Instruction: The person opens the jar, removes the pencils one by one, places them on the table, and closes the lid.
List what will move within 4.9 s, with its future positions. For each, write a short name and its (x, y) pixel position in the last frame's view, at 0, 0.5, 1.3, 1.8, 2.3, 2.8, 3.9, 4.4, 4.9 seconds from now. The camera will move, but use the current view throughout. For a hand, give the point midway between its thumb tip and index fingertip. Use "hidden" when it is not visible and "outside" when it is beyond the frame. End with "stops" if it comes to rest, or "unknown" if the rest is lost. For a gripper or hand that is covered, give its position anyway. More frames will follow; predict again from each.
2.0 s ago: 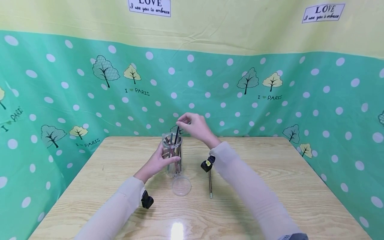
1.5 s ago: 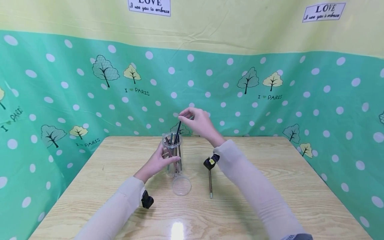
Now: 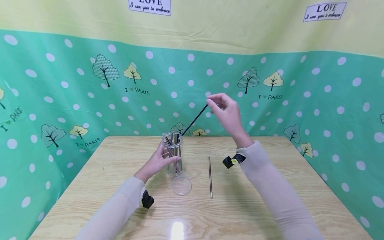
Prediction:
dark blue striped pencil: (193, 122) (204, 121) (214, 136) (217, 153) (217, 168) (215, 175) (214, 178) stops
right hand: (206, 100) (215, 98) (217, 110) (215, 127) (213, 141) (212, 151) (209, 159) (208, 158) (209, 155)

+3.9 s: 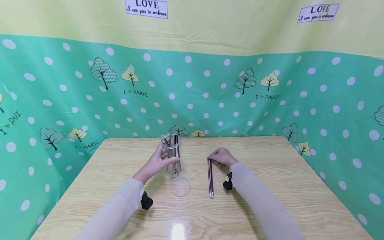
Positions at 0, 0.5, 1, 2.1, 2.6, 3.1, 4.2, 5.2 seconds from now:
dark blue striped pencil: hidden hidden hidden hidden hidden hidden (177, 149) (178, 140)
right hand: (207, 159) (207, 159) (207, 155) (184, 135) (173, 134) (172, 136) (172, 129) (174, 116)

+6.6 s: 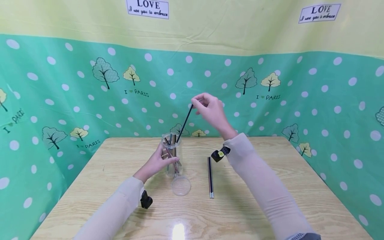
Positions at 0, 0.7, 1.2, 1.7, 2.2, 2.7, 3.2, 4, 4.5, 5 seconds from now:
dark blue striped pencil: (184, 127) (192, 118) (198, 118) (203, 123) (207, 131) (212, 139) (218, 151) (218, 167) (217, 174) (216, 177)
right hand: (190, 100) (201, 92) (205, 92) (207, 96) (210, 102) (212, 112) (215, 124) (215, 143) (214, 151) (213, 156)

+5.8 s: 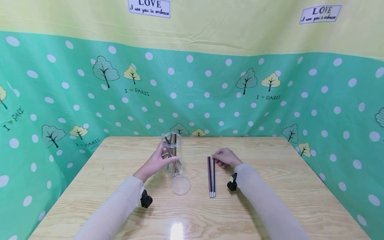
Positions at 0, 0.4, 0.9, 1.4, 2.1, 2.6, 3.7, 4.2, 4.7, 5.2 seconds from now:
right hand: (211, 158) (210, 158) (209, 158) (209, 158) (210, 156) (208, 150) (189, 137) (178, 132) (171, 134) (170, 136)

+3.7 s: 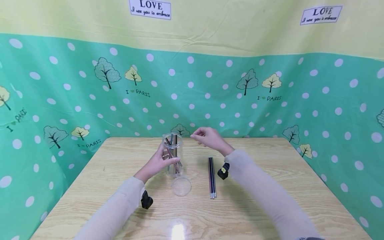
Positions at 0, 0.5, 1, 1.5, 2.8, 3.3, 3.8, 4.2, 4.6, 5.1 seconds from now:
black patterned pencil: hidden hidden hidden hidden hidden hidden (178, 149) (178, 144) (179, 138) (180, 135)
right hand: (190, 137) (179, 133) (172, 135) (171, 137) (171, 136) (171, 135) (174, 128) (175, 120) (177, 115) (182, 110)

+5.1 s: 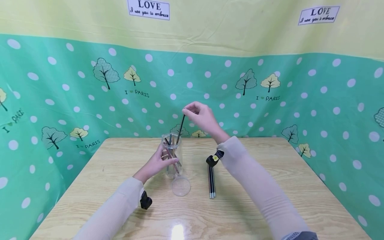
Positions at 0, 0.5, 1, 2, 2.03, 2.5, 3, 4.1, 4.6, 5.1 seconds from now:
black patterned pencil: (179, 135) (182, 128) (190, 120) (206, 130) (206, 130) (213, 137) (216, 148) (220, 169) (218, 173) (217, 175)
right hand: (181, 110) (190, 102) (201, 97) (213, 106) (213, 106) (219, 112) (219, 122) (217, 143) (215, 149) (214, 153)

